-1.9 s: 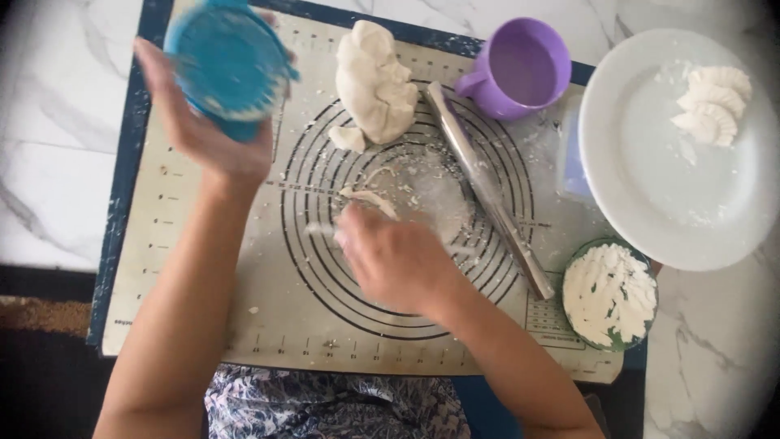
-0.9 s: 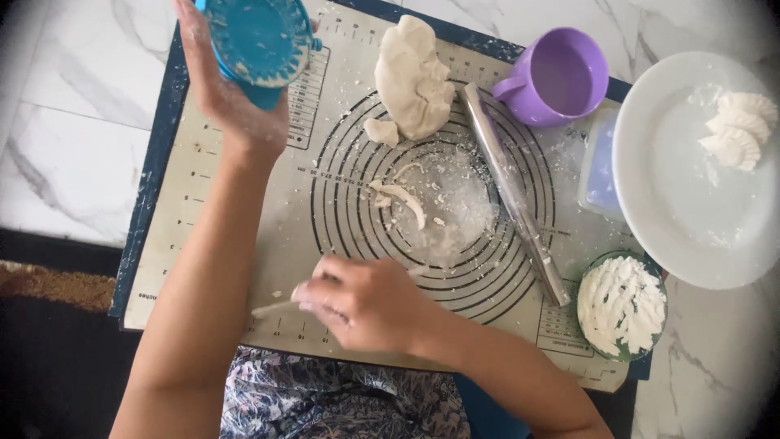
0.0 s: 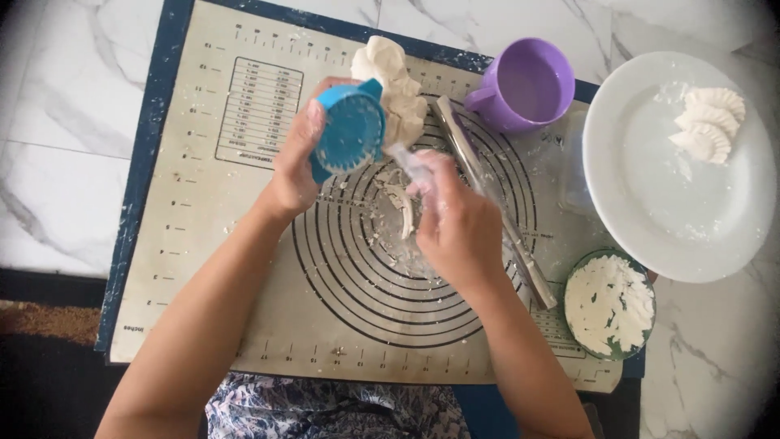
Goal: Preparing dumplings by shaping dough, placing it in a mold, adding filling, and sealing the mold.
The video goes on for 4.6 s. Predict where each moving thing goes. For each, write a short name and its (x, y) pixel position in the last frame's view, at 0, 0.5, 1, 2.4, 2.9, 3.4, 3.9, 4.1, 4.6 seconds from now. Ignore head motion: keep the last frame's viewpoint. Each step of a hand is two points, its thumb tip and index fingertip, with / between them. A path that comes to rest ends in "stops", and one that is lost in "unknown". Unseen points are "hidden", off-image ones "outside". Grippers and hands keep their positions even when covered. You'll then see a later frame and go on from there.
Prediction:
blue dumpling mold: (349, 129) (377, 162) (382, 172) (389, 171) (388, 171) (390, 160) (389, 161) (399, 174) (394, 164)
thin white scraping tool: (441, 187) (466, 202) (465, 202) (457, 203) (456, 202) (451, 202) (446, 216) (442, 212) (455, 209)
left hand: (317, 111)/(370, 96) (386, 145)/(421, 128) (393, 158)/(424, 148) (391, 141)/(431, 136) (389, 137)/(433, 129) (378, 141)/(419, 114) (372, 151)/(414, 116) (395, 179)/(437, 139) (379, 147)/(420, 113)
right hand: (430, 193)/(417, 163) (418, 195)/(399, 191) (412, 207)/(396, 201) (413, 217)/(398, 208) (411, 216)/(398, 208) (403, 202)/(394, 196) (394, 206)/(384, 204) (394, 219)/(387, 217) (398, 204)/(393, 204)

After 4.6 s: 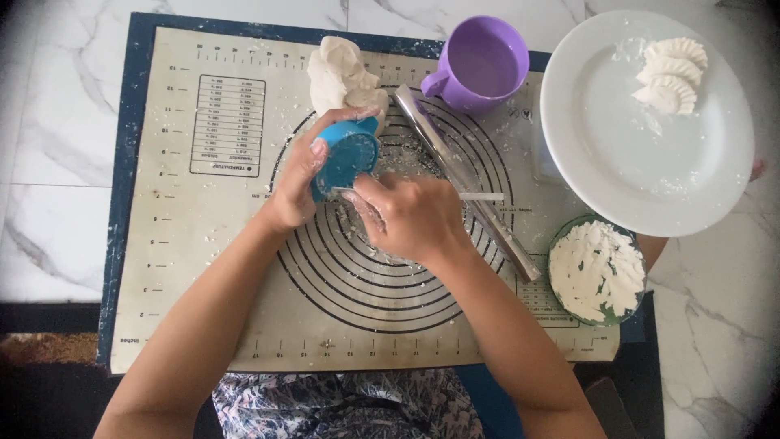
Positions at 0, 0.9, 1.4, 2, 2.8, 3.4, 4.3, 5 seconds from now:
thin white scraping tool: (418, 194) (418, 190) (418, 194) (409, 190) (447, 177) (429, 183) (425, 193) (430, 199)
left hand: (323, 140)/(369, 104) (317, 144)/(363, 108) (349, 175)/(381, 137) (327, 157)/(370, 109) (320, 154)/(361, 106) (325, 157)/(358, 109) (316, 159)/(353, 103) (336, 181)/(350, 116)
right hand: (361, 195)/(357, 196) (364, 193)/(358, 192) (368, 202)/(363, 204) (358, 193)/(359, 189) (382, 176)/(398, 179) (369, 190)/(372, 187) (367, 210)/(372, 204) (370, 187)/(375, 191)

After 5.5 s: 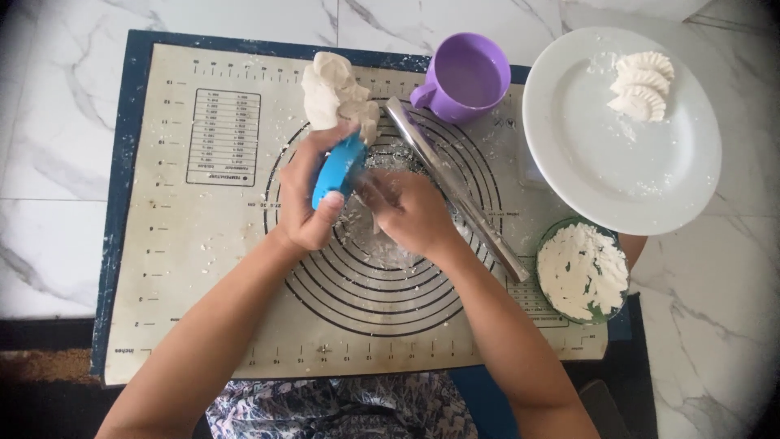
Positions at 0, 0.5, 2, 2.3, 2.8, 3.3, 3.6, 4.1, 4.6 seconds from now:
blue dumpling mold: (340, 169) (328, 163) (329, 161) (260, 117) (275, 124) stops
thin white scraping tool: (412, 205) (416, 197) (413, 190) (429, 162) (446, 134) (480, 177) (501, 204) (486, 189) (486, 189)
small dough scrap: hidden hidden hidden (321, 154) (321, 154) (321, 154) (321, 154) (321, 154) (348, 188)
left hand: (338, 195)/(346, 126) (322, 194)/(332, 118) (331, 196)/(336, 117) (212, 113)/(243, 83) (217, 97)/(236, 105) (333, 145)/(291, 127) (327, 160)/(299, 123) (326, 165)/(308, 141) (363, 209)/(356, 177)
right hand: (355, 189)/(362, 215) (358, 179)/(379, 192) (377, 168)/(380, 175) (416, 159)/(415, 142) (453, 157)/(454, 125) (454, 143)/(460, 129) (440, 134)/(448, 135) (438, 123)/(453, 115) (447, 104)/(462, 82)

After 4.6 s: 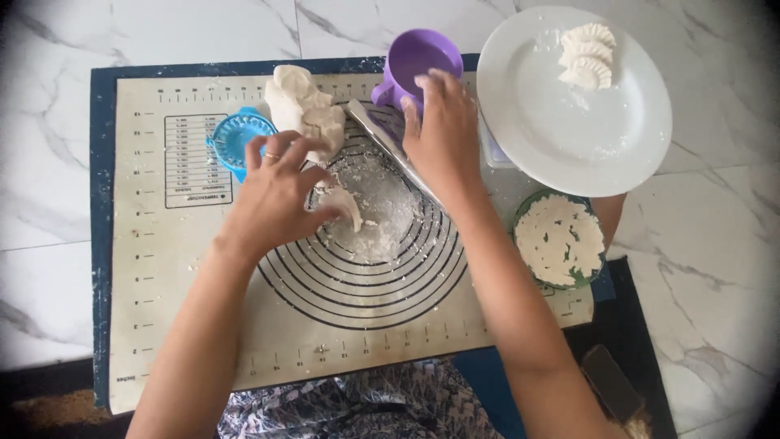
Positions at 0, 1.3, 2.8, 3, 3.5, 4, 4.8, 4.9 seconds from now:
small dough scrap: (324, 195) (332, 228) stops
left hand: (342, 213)/(331, 183) (304, 145)/(291, 131) (302, 143)/(287, 123) (303, 144)/(287, 123) (298, 144)/(284, 121) (302, 145)/(289, 124) (299, 141)/(287, 122) (286, 141)/(279, 109)
right hand: (408, 102)/(419, 80) (456, 29)/(436, 40) (436, 79)/(413, 70) (449, 57)/(418, 74) (414, 56)/(434, 70) (438, 84)/(432, 94) (448, 58)/(421, 72) (439, 59)/(412, 76)

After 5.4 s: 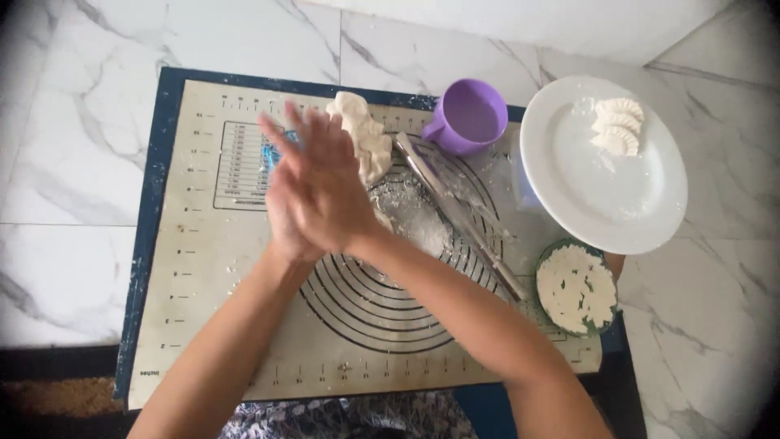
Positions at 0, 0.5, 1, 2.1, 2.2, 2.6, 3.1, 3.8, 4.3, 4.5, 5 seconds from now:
large dough lump: (363, 134) (338, 116) (353, 119) (349, 118) (348, 119) (347, 121) (342, 131) (353, 149) (350, 148) (353, 147) (363, 153)
left hand: (283, 163)/(313, 123) (317, 150)/(312, 122) (307, 148)/(301, 119) (333, 144)/(316, 114) (330, 145)/(317, 114) (345, 167)/(318, 114) (343, 178)/(309, 105) (373, 184)/(339, 110) (365, 183)/(339, 118) (368, 183)/(340, 120) (374, 181)/(343, 121)
right hand: (269, 171)/(272, 109) (318, 123)/(334, 93) (325, 137)/(324, 107) (340, 146)/(330, 123) (345, 143)/(332, 124) (340, 145)/(334, 136) (318, 159)/(331, 172) (340, 145)/(347, 117) (341, 136)/(346, 118) (346, 130)/(349, 117) (382, 103)/(378, 108)

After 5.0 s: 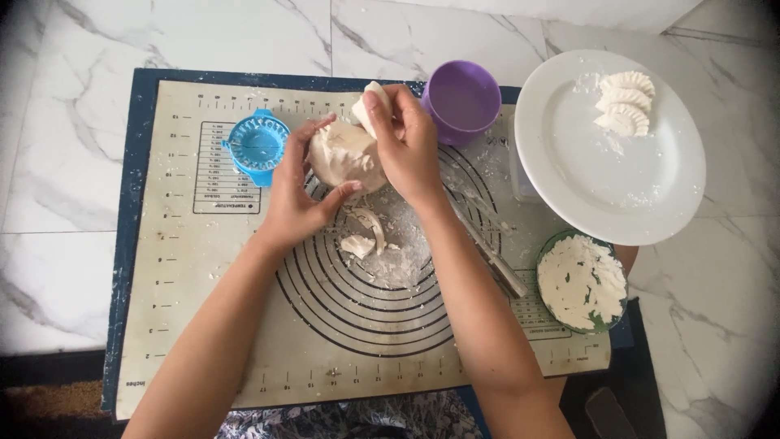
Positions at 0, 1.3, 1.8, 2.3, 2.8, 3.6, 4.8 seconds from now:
large dough lump: (345, 156) (345, 156) (346, 147) (345, 139) stops
palm-sized dough portion: (372, 109) (377, 114) (391, 116) (397, 116) (395, 115) (375, 182) (372, 183)
left hand: (362, 183)/(325, 122) (363, 190)/(309, 108) (352, 177)/(319, 115) (358, 198)/(366, 158) (365, 182)/(363, 181) (369, 187)/(367, 175) (368, 184)/(340, 169)
right hand: (365, 101)/(363, 106) (352, 117)/(353, 111) (393, 95)/(383, 100) (400, 99)/(392, 101) (395, 100)/(387, 103) (361, 146)/(351, 159) (352, 175)/(339, 160)

